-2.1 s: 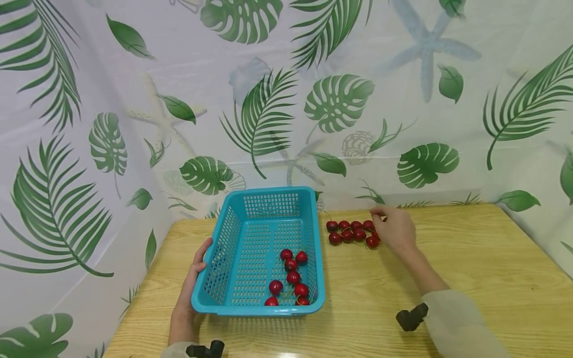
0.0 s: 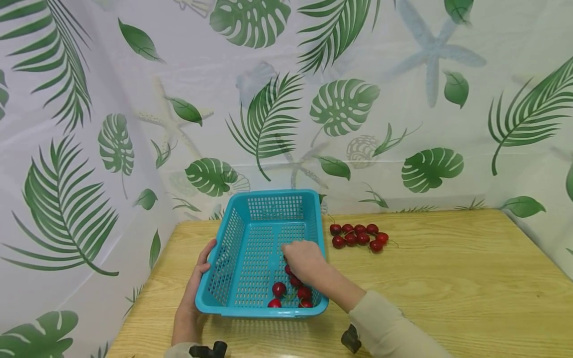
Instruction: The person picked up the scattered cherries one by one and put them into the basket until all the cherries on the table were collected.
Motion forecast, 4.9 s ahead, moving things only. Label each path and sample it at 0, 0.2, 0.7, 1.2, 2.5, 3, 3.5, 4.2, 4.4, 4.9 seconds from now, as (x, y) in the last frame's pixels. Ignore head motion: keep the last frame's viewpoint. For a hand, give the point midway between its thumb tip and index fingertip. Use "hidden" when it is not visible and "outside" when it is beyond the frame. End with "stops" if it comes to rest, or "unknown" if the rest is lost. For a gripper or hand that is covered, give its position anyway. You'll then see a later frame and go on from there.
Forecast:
right hand: (298, 250) (298, 248) (303, 259) (296, 267) (297, 267) (295, 267) (285, 254) (315, 220) (330, 216) (362, 222)

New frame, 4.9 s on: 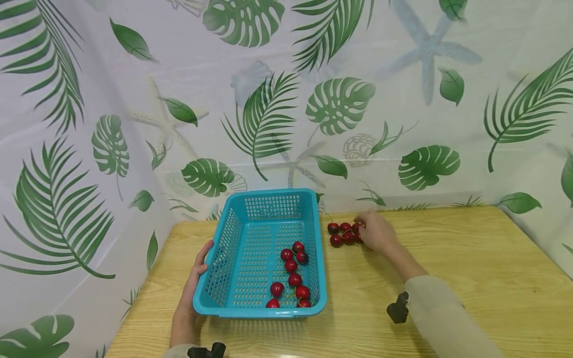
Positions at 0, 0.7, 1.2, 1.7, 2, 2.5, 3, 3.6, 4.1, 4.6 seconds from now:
red cherry: (336, 241) (336, 241) (336, 241) (336, 241) (329, 242) (334, 239) (325, 221) (283, 240) (267, 266) hidden
right hand: (360, 220) (354, 229) (354, 227) (353, 229) (349, 228) (346, 222) (336, 209) (301, 228) (281, 255) (285, 265)

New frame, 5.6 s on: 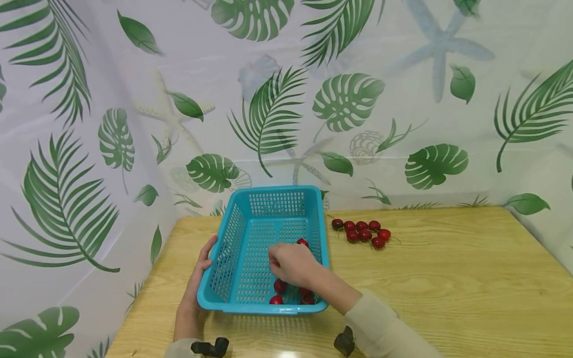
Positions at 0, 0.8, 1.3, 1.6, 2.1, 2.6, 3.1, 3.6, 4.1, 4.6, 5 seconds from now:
bright red cherry: (384, 235) (384, 235) (384, 235) (384, 235) (386, 233) (396, 237) (387, 233) (380, 227) (341, 231) (303, 252) (283, 267)
right hand: (284, 257) (351, 223) (398, 235) (395, 240) (395, 241) (396, 239) (390, 231) (378, 225) (344, 235) (309, 258) (293, 273)

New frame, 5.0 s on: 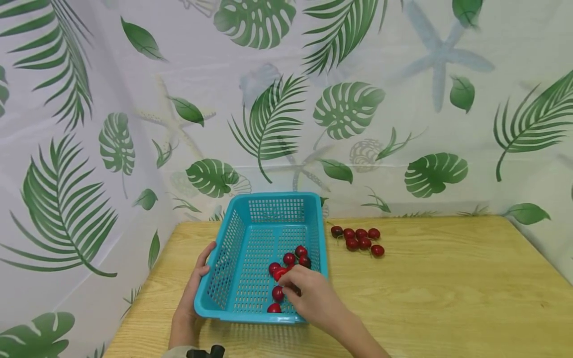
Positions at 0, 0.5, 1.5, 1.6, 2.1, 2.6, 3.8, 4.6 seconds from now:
bright red cherry: (281, 273) (270, 278) (264, 284) (262, 283) (257, 284) stops
right hand: (291, 280) (283, 282) (284, 283) (284, 283) (280, 287) (279, 288) (273, 275) (342, 217)

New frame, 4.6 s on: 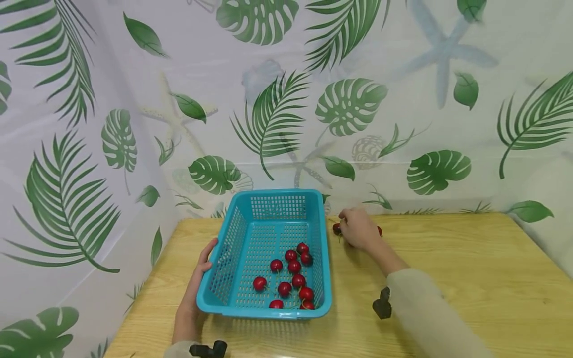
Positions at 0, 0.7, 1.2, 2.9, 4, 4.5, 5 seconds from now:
dark red cherry: (338, 229) hidden hidden (344, 228) (275, 249) (255, 289) (266, 273)
right hand: (344, 214) (335, 228) (338, 229) (354, 208) (294, 245) (276, 277) (285, 283)

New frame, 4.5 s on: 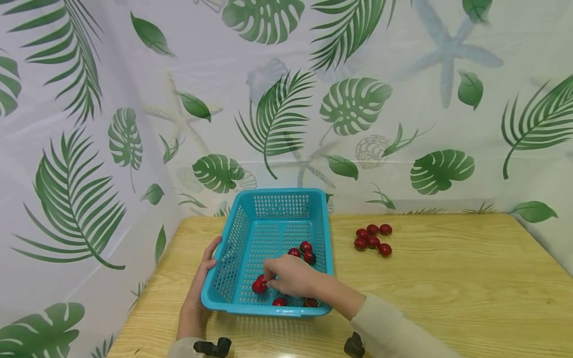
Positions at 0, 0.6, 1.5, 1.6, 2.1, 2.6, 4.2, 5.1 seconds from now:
dark red cherry: (259, 286) (269, 271) stops
right hand: (280, 275) (288, 281) (293, 285) (293, 286) (280, 249) (359, 225) (400, 240) (393, 242)

